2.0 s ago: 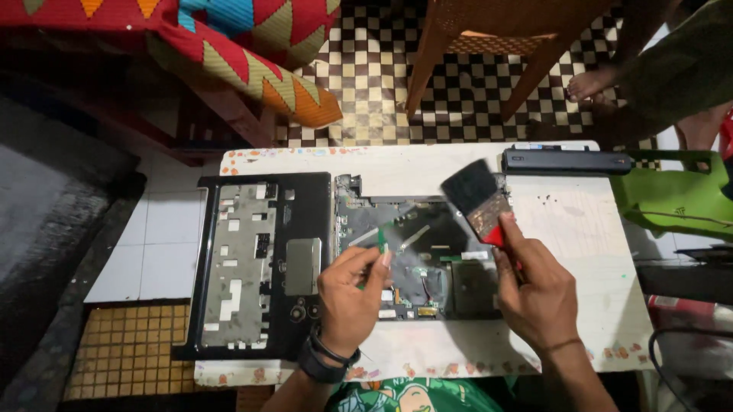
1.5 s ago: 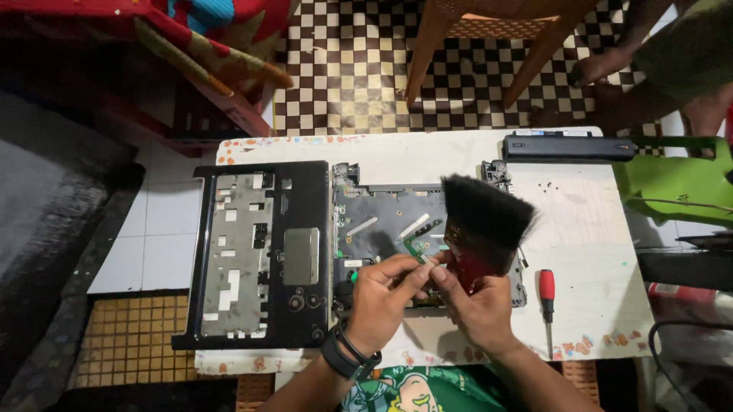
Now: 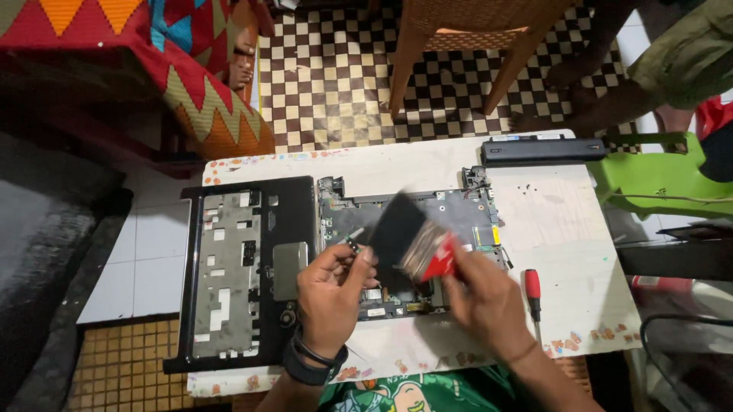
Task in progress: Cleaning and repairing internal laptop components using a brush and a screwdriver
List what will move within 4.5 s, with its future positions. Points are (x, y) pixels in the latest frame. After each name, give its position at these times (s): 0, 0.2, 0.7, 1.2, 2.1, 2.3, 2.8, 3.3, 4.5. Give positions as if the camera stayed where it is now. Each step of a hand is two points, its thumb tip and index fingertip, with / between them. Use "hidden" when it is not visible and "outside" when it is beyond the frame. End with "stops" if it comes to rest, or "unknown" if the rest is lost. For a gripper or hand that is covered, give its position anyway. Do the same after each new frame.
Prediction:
red-handled paintbrush: (426, 252) (442, 248) (455, 230) (434, 257) (439, 251) (471, 221) (456, 213) (466, 209) (469, 230)
small green L-shaped circuit board: (360, 247) (355, 243) (380, 241) (364, 246) (387, 260) (390, 245) (427, 273) (416, 267) (356, 243)
left hand: (368, 254)/(369, 260) (365, 252)/(365, 260) (370, 254)/(369, 264) (372, 256)/(371, 264) (378, 259)/(384, 256) (386, 261)/(387, 256) (403, 289)/(420, 275) (417, 284)/(423, 276) (353, 266)/(358, 258)
right hand: (451, 275)/(453, 239) (462, 276)/(472, 236) (473, 262)/(479, 222) (459, 280)/(462, 241) (471, 283)/(464, 239) (489, 257)/(490, 218) (443, 239)/(460, 269) (437, 236)/(441, 255) (478, 260)/(495, 230)

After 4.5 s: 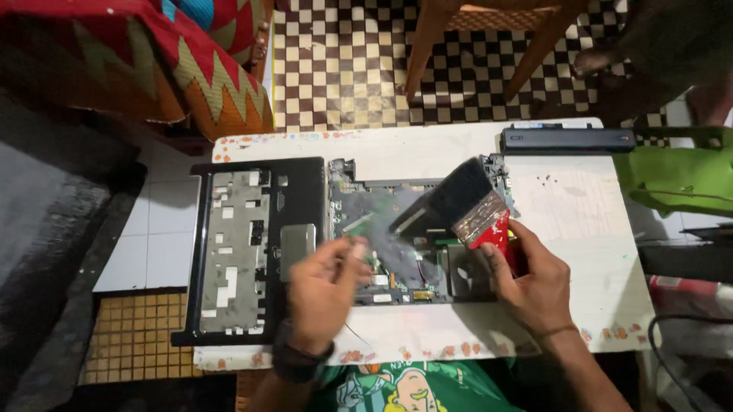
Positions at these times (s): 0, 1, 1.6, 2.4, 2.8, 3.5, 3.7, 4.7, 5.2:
red-handled paintbrush: (482, 220) (467, 240) (465, 240) (463, 242) (473, 236) (465, 219) (462, 223) (431, 221) (388, 248)
small green L-shaped circuit board: (364, 229) (249, 199) (246, 176) stops
black laptop palmrest cover with touchpad: (259, 251) (257, 251) (257, 235) stops
left hand: (360, 252)/(366, 244) (244, 222)/(238, 204) (241, 198)/(236, 179) (249, 213)/(238, 196) (328, 246)/(328, 229) (400, 297)/(387, 267) (400, 298)/(385, 267) (386, 327)/(374, 286) (381, 324)/(371, 293)
right hand: (490, 251)/(509, 221) (476, 265)/(491, 240) (474, 266)/(489, 241) (472, 268)/(487, 241) (487, 262)/(498, 238) (500, 318)/(482, 253) (471, 338)/(479, 254) (454, 260)/(446, 243) (424, 258)/(417, 262)

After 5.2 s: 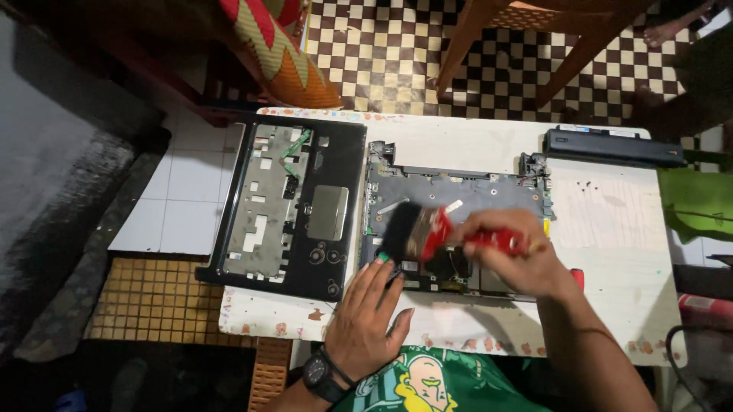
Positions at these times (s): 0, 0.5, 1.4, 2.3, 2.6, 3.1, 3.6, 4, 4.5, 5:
red-handled paintbrush: (431, 233) (408, 197) (402, 185) (413, 140) (415, 131) (478, 172) (561, 152) (590, 154) (590, 165) (558, 181)
right hand: (467, 247)/(458, 250) (431, 222)/(422, 219) (430, 206)/(418, 208) (435, 165)/(421, 154) (435, 156)/(421, 145) (501, 171)/(487, 175) (594, 164)/(583, 156) (626, 166)/(613, 162) (632, 170)/(619, 168) (605, 187)/(598, 183)

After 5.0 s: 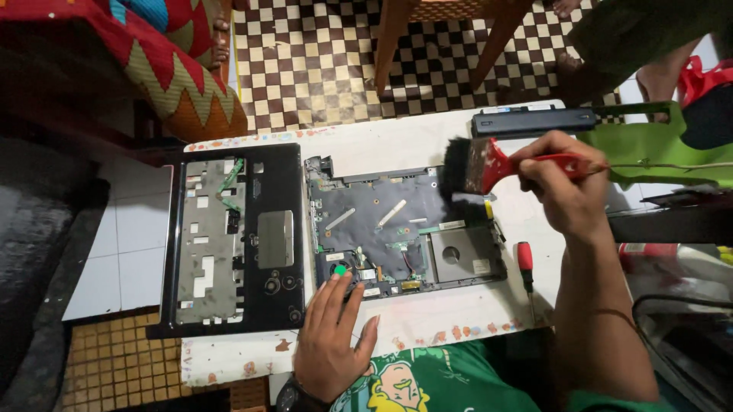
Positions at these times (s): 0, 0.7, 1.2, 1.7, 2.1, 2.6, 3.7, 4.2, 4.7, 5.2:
red-handled paintbrush: (484, 166) (497, 163) (482, 164) (502, 150) (493, 155) (467, 172) (383, 251) (366, 241) (359, 217) (353, 280)
left hand: (377, 318)/(363, 285) (376, 318)/(362, 287) (376, 320)/(362, 287) (374, 320)/(361, 288) (373, 321)/(360, 288) (372, 320)/(361, 288) (354, 321)/(345, 299) (349, 316)/(343, 297) stops
right hand: (525, 164)/(518, 161) (527, 174)/(520, 167) (498, 155)/(493, 148) (513, 142)/(512, 135) (499, 152)/(500, 142) (463, 181)/(459, 160) (401, 260)/(378, 250) (387, 249)/(365, 235) (360, 224)/(349, 213) (358, 292)/(354, 293)

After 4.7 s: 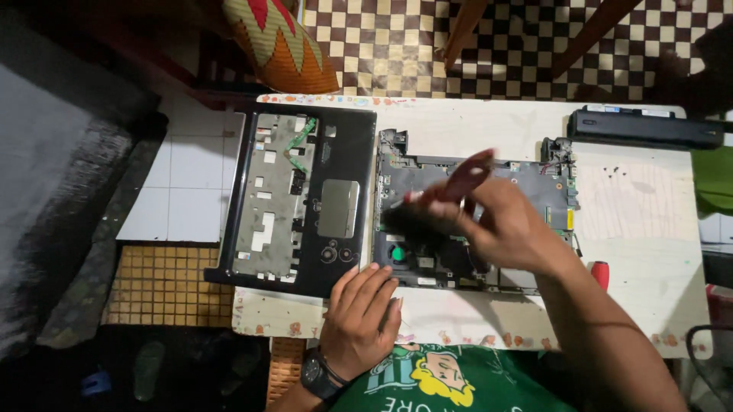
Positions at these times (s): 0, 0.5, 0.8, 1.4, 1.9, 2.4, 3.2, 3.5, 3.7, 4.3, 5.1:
red-handled paintbrush: (435, 203) (423, 270) (467, 189) (480, 290) (509, 276) (605, 188) (586, 219) (620, 212) (605, 172) (647, 215) (633, 230)
right hand: (437, 211)/(423, 197) (430, 284)/(419, 282) (480, 210)/(471, 183) (497, 315)/(475, 285) (551, 311)/(499, 262) (611, 221)/(602, 186) (598, 252)/(589, 225) (637, 218)/(629, 209) (604, 198)/(608, 176) (633, 244)/(638, 213) (624, 286)/(610, 249)

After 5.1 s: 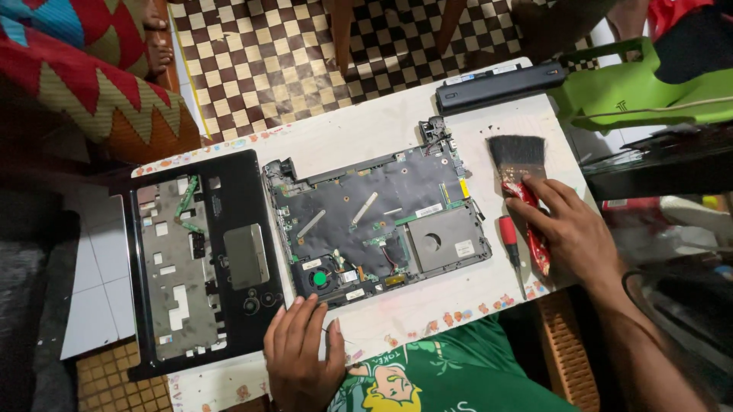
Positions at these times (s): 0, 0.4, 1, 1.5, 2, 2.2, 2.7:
red-handled paintbrush: (522, 179) (524, 182) (536, 198) (551, 187) stops
right hand: (536, 229)/(512, 201) (543, 227)/(515, 205) (555, 249)/(529, 222) (485, 156)/(484, 154) (441, 129)/(448, 142) (442, 131)/(449, 134) (442, 126)/(453, 137)

